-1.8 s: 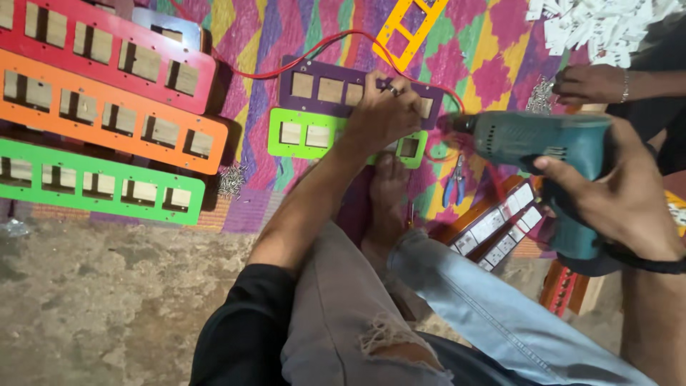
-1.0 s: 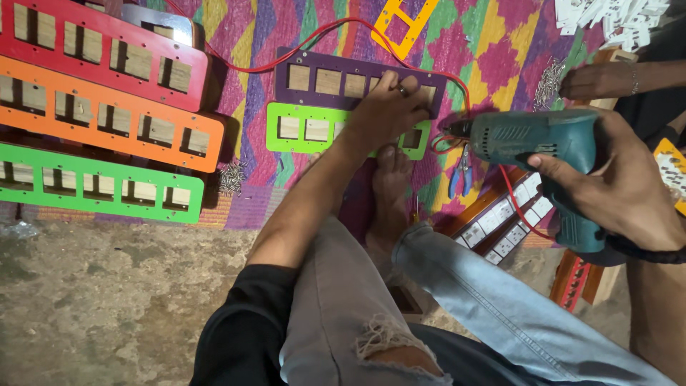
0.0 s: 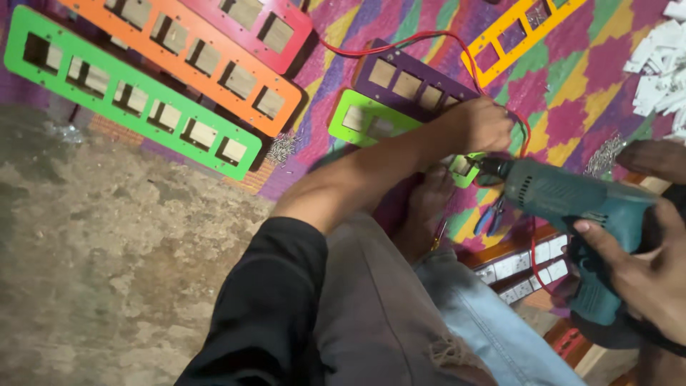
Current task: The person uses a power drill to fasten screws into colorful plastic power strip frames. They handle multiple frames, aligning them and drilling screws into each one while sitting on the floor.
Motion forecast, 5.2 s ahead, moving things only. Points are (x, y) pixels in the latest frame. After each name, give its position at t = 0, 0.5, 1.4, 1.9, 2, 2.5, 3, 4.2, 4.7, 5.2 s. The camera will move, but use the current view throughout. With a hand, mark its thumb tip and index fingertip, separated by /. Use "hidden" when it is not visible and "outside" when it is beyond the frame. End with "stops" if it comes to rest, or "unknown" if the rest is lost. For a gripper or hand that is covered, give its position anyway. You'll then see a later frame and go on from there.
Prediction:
teal power drill: (579, 204) (570, 195) (542, 192) (525, 186) (524, 185) (527, 184) (533, 199) (489, 221) (480, 220) (483, 219)
left hand: (501, 142)/(492, 139) (480, 144)/(475, 140) (488, 132)/(482, 129) (460, 89)/(470, 86) (457, 98)/(468, 98) (453, 147)/(455, 145) (451, 143)/(450, 144) (459, 140)/(452, 138) (446, 155)/(438, 151) (449, 173)/(444, 174)
right hand: (582, 221)/(607, 208) (584, 215)/(614, 198) (525, 211)/(587, 174) (506, 205)/(563, 178) (507, 204)/(562, 177) (510, 201)/(554, 176) (519, 223)/(525, 215) (492, 250)/(511, 208) (477, 244)/(503, 211) (480, 247)/(505, 216)

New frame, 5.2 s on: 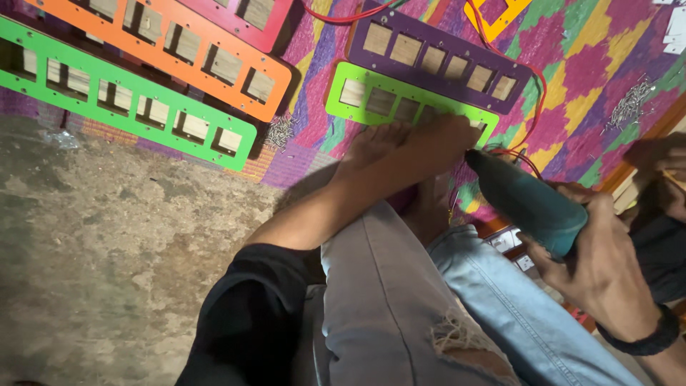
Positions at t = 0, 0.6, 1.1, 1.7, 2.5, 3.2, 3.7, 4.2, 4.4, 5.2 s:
teal power drill: (533, 204) (534, 212) (557, 300) (369, 282) (336, 263) (332, 280) (291, 256) (302, 274) (284, 288) (331, 257)
left hand: (473, 140)/(466, 141) (456, 156)/(455, 155) (481, 169)/(477, 162) (303, 173)/(299, 168) (311, 164)/(285, 151) (313, 163)/(292, 149) (305, 172)/(289, 149) (316, 167)/(314, 157) (303, 172)/(308, 162) (311, 162)/(310, 150)
right hand: (531, 246)/(570, 197) (537, 253)/(572, 205) (558, 353)/(632, 282) (370, 325)/(396, 244) (349, 310)/(361, 232) (336, 323)/(349, 245) (318, 291)/(293, 239) (316, 325)/(321, 250) (320, 343)/(322, 276) (351, 290)/(349, 235)

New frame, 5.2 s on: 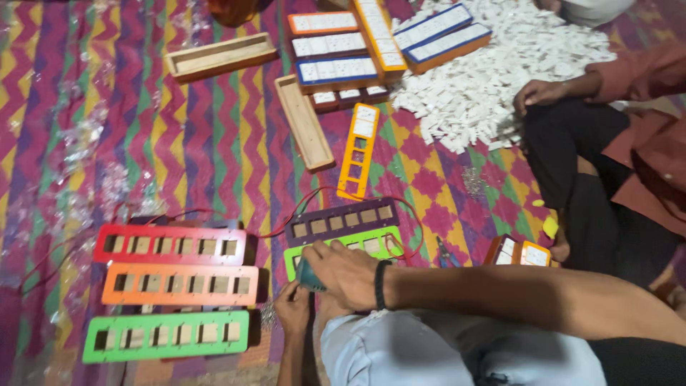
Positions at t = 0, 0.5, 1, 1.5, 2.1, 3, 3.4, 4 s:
teal power drill: (311, 271) (318, 227) (323, 229) (329, 225) (317, 225) (328, 226) (318, 223) (322, 213)
left hand: (306, 283)/(302, 277) (310, 273)/(305, 270) (310, 271)/(308, 270) (310, 273)/(309, 268) (297, 280)/(304, 282) (315, 247)/(309, 241) (312, 243)/(306, 237) (312, 238)/(307, 238)
right hand: (334, 290)/(311, 253) (332, 244)/(321, 204) (334, 245)/(329, 203) (338, 241)/(337, 197) (332, 238)/(324, 199) (347, 237)/(341, 202) (336, 236)/(327, 200) (338, 226)/(327, 188)

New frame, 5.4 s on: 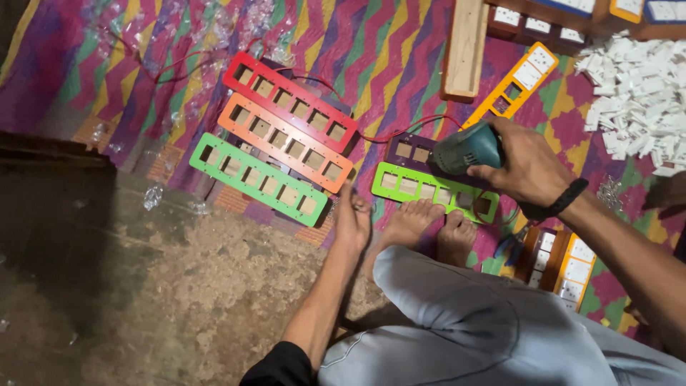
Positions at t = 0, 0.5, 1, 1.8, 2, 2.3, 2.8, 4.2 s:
teal power drill: (469, 150) (493, 163) (489, 182) (484, 209) (483, 215) (496, 241) (488, 234) (477, 206)
orange six-slot power strip frame: (286, 144) (306, 163) (681, 27) outside (630, 314) stops
left hand: (346, 183)/(349, 189) (349, 196)/(361, 211) (677, 184)/(628, 200) outside outside (592, 237)/(565, 234) (419, 175)/(413, 170) (433, 131)/(422, 121)
right hand: (472, 173)/(485, 127) (490, 185)/(503, 149) (471, 190)/(481, 178) (482, 195)/(497, 164) (486, 236)/(494, 199) (489, 261)/(506, 230) (474, 266)/(498, 237) (474, 239)/(491, 209)

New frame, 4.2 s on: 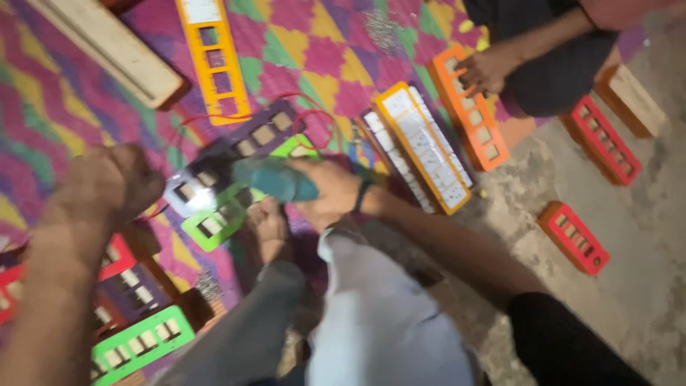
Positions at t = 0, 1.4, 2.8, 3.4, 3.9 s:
teal power drill: (273, 179) (172, 169) (143, 233) (137, 228) (140, 203)
left hand: (160, 175)/(148, 172) (187, 204)/(181, 196) (214, 217)/(205, 211) (212, 214)/(202, 215) (213, 206)/(204, 208)
right hand: (300, 205)/(289, 166) (200, 184)/(182, 173) (180, 231)/(147, 212) (189, 226)/(137, 198) (184, 202)/(145, 170)

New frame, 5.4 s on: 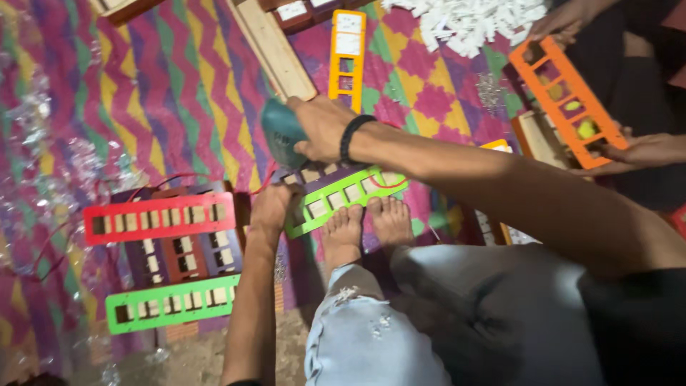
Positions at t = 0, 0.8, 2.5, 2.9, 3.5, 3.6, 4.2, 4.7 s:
teal power drill: (283, 131) (265, 126) hidden hidden (243, 147) (247, 147) (255, 140) (253, 139)
right hand: (300, 148)/(294, 106) (286, 144)/(283, 117) (303, 130)/(295, 113) (264, 145)/(257, 134) (262, 156)/(257, 139) (266, 152)/(261, 137) (282, 162)/(267, 127) (284, 157)/(264, 120)

